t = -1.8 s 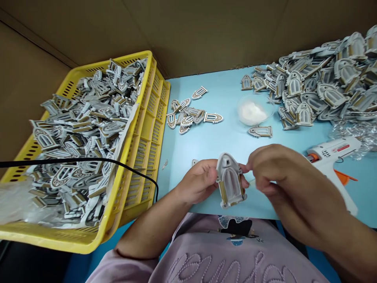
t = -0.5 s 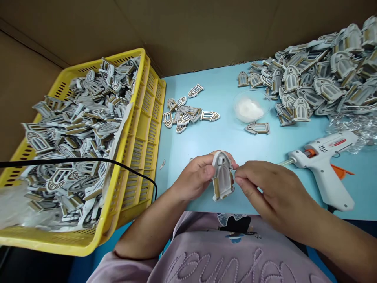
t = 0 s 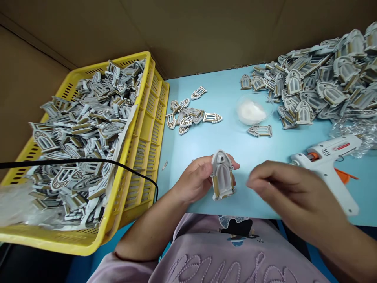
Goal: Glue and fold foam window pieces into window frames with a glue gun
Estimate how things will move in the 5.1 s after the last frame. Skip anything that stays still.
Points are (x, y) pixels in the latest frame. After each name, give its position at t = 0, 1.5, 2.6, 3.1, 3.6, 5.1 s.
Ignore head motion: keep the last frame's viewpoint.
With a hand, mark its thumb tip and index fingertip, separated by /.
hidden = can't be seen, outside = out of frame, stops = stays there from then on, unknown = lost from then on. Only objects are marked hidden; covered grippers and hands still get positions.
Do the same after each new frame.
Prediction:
white and gold foam window frame: (222, 175) (219, 176) (220, 183) (220, 180) (216, 180) hidden
left hand: (208, 163)/(237, 169) (203, 161)/(237, 169) (206, 166)/(239, 177) (203, 160)/(237, 172) (200, 158)/(234, 175) (258, 140)/(250, 131)

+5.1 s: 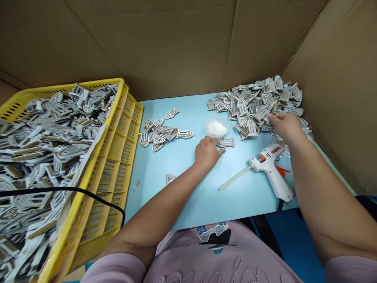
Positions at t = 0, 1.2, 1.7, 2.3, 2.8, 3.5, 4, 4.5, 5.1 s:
white and gold foam window frame: (225, 143) (191, 188) (184, 191) (191, 191) (195, 191) (192, 191) (190, 189) (187, 190) (193, 191)
left hand: (224, 150)/(218, 143) (179, 193)/(195, 176) (175, 189)/(197, 171) (184, 195)/(202, 175) (193, 194)/(206, 176) (185, 192)/(207, 179) (179, 189)/(202, 175) (177, 188)/(199, 175) (189, 194)/(204, 176)
right hand: (267, 116)/(270, 121) (203, 203)/(205, 190) (197, 214)/(202, 195) (210, 206)/(202, 201) (216, 209)/(213, 224) unknown

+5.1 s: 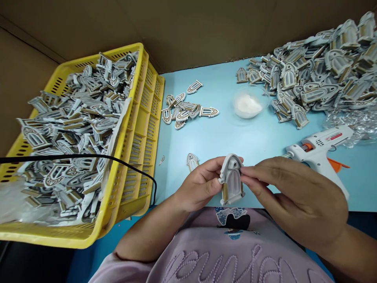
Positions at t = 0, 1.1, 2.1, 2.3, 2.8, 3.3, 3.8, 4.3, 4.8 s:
left hand: (225, 182)/(240, 162) (334, 134)/(315, 119) (219, 107)/(242, 93) (258, 155)/(252, 116) (217, 159)/(219, 145) (186, 179)/(202, 163) (168, 167)/(186, 162) (184, 188)/(191, 174) (196, 182)/(182, 160)
right hand: (251, 177)/(244, 171) (332, 162)/(308, 156) (269, 145)/(242, 118) (306, 145)/(251, 120) (286, 185)/(283, 161) (202, 227)/(194, 208) (207, 190)/(214, 173) (216, 179)/(216, 185) (214, 176)/(218, 180)

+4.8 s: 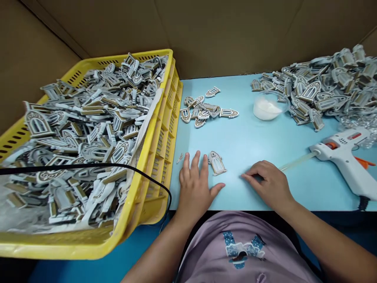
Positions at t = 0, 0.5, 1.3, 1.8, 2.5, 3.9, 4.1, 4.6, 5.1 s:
flat arched foam window piece: hidden hidden hidden hidden hidden hidden hidden (203, 124) (219, 145)
left hand: (221, 181)/(207, 156) (223, 183)/(207, 157) (285, 180)/(283, 183) (252, 123)/(250, 132) (249, 129)/(252, 138) (213, 173)/(208, 153) (217, 176)/(204, 152) (211, 174)/(197, 150) (223, 190)/(220, 168)
right hand: (242, 174)/(246, 178) (257, 167)/(263, 182) (292, 189)/(288, 180) (266, 124)/(258, 123) (252, 133)/(246, 127) (329, 174)/(346, 128) (244, 142)/(235, 117) (209, 127)/(200, 117) (241, 138)/(234, 135)

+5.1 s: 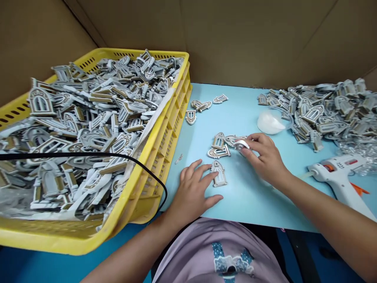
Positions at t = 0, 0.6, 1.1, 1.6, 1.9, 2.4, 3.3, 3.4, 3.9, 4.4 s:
flat arched foam window piece: (219, 174) (228, 183) stops
flat arched foam window piece: (240, 144) (244, 178) stops
flat arched foam window piece: hidden (254, 145) (260, 140) (262, 172) stops
flat arched foam window piece: (219, 141) (219, 141) (221, 135) (220, 132) (221, 142) (207, 130) (222, 149) (225, 151) hidden hidden
flat arched foam window piece: (219, 152) (219, 152) (223, 143) (223, 155) (223, 155) (221, 154) (235, 151) (235, 151) (231, 150) (230, 150)
flat arched foam window piece: (231, 141) (235, 141) (241, 146) (241, 146) (241, 146) (241, 146) (241, 146) (243, 146) (242, 144) (239, 149)
flat arched foam window piece: hidden hidden hidden (271, 146) (271, 146) (271, 146) (265, 142) (262, 142) hidden hidden
left hand: (219, 198)/(218, 175) (223, 164)/(226, 150) (223, 149)/(223, 138) (215, 128)/(216, 130) (217, 127)/(220, 130) (210, 126)/(211, 122) (220, 150)/(225, 140) (231, 157)/(233, 142) (229, 159)/(233, 154) (229, 159)/(233, 153)
right hand: (243, 148)/(236, 144) (246, 149)/(244, 136) (253, 146)/(254, 128) (252, 155)/(252, 147) (234, 144)/(228, 138) (223, 156)/(219, 148) (253, 141)/(249, 133) (247, 145)/(245, 133) (241, 143)/(241, 137) (243, 145)/(250, 143)

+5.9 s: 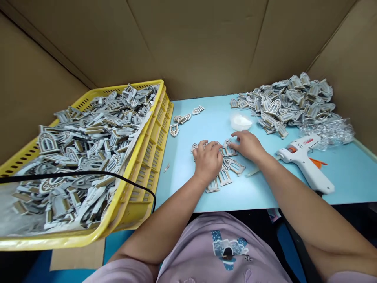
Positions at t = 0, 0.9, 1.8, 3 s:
translucent window pane film: hidden (242, 121) (212, 164) (195, 150)
left hand: (218, 153)/(222, 148) (232, 172)/(231, 159) (213, 167)/(216, 159) (196, 175)/(199, 177)
right hand: (229, 142)/(233, 137) (241, 116)/(245, 116) (215, 161)/(216, 167) (196, 149)/(192, 151)

